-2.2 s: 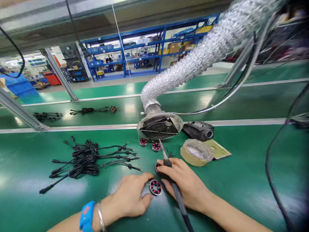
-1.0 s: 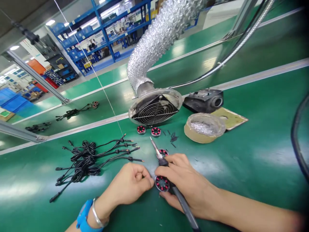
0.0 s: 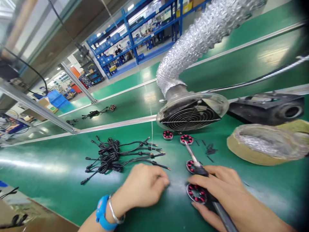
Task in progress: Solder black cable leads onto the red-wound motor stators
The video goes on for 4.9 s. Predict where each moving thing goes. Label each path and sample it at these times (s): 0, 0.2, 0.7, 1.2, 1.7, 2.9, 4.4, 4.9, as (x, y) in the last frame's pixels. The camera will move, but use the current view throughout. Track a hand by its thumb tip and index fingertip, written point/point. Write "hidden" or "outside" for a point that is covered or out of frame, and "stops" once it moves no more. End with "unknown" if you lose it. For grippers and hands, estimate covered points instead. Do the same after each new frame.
soldering iron: (212, 197) (211, 193) (212, 190) (233, 202) (228, 202) (218, 201) (298, 210) (297, 210)
red-wound motor stator: (197, 193) (197, 193) (198, 189) (199, 184) stops
coiled black cable: hidden (109, 161) (101, 164) (120, 177) (123, 184) (125, 183) (128, 183) (129, 181)
left hand: (164, 179)/(166, 186) (140, 156)/(139, 158) (99, 157)/(97, 160) (167, 183)/(166, 192) (191, 185)/(190, 205) (185, 187)/(183, 197) (182, 180)/(180, 184) (182, 181)/(181, 186)
right hand: (199, 197)/(187, 184) (200, 194)/(188, 181) (200, 191)/(189, 177) (206, 193)/(200, 186) (203, 193)/(196, 184) (200, 192)/(192, 190) (240, 193)/(221, 178) (243, 194)/(232, 190)

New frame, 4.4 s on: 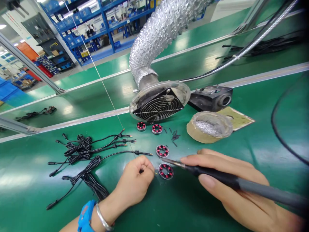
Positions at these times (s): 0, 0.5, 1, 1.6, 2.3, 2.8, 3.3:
soldering iron: (232, 182) (231, 181) (229, 187) (234, 191) (193, 193) (179, 175) (185, 179)
left hand: (152, 170)/(150, 175) (152, 170)/(151, 176) (153, 169)/(151, 176) (153, 169)/(152, 176) (155, 173)/(154, 181) unknown
right hand: (195, 174)/(182, 164) (197, 175)/(190, 173) (196, 181)/(188, 179) (205, 185)/(192, 179) (170, 176)/(159, 176) (171, 175)/(159, 169) (167, 170)/(156, 164)

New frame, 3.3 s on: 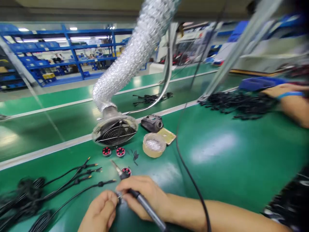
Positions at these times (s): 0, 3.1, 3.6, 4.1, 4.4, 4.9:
soldering iron: (140, 198) hidden (139, 204) (139, 194) (143, 193) (165, 200)

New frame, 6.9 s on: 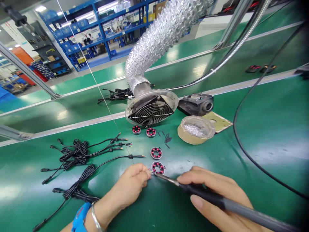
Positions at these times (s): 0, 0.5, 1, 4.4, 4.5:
soldering iron: (220, 201) (231, 203) (246, 172) hidden hidden
bunch of black cables: (120, 94) (120, 94) (120, 94) (80, 104) (81, 104)
left hand: (149, 173)/(147, 178) (149, 173)/(147, 178) (152, 172)/(147, 178) (97, 105)/(96, 101) (98, 104)/(96, 100)
right hand: (190, 191)/(181, 186) (203, 194)/(192, 187) (211, 154)/(206, 141) unknown

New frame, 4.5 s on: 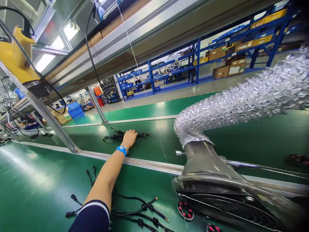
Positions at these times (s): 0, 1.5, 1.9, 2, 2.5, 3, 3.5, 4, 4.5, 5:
bunch of black cables: (123, 136) (106, 188) (102, 192) stops
left hand: (138, 139)/(137, 134) (139, 195)/(138, 193) (116, 170)/(121, 162) (113, 166)/(119, 160) (121, 210)/(125, 199) outside outside outside outside outside

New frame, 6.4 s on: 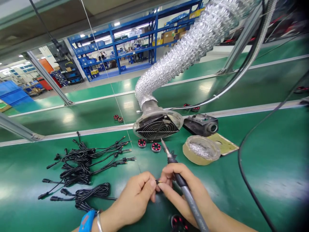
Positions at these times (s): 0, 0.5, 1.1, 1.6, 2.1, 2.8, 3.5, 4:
soldering iron: (183, 187) (180, 189) (184, 190) (189, 188) (214, 179) (212, 182) (214, 188) (215, 191)
left hand: (156, 177)/(155, 195) (155, 178)/(156, 190) (156, 183)/(153, 193) (154, 177)/(152, 185) stops
right hand: (163, 183)/(163, 176) (162, 183)/(161, 175) (164, 179)/(159, 176) (170, 175)/(161, 166) (187, 175)/(183, 175) (186, 177)/(182, 179) (188, 182)/(185, 184) (190, 185)/(184, 184)

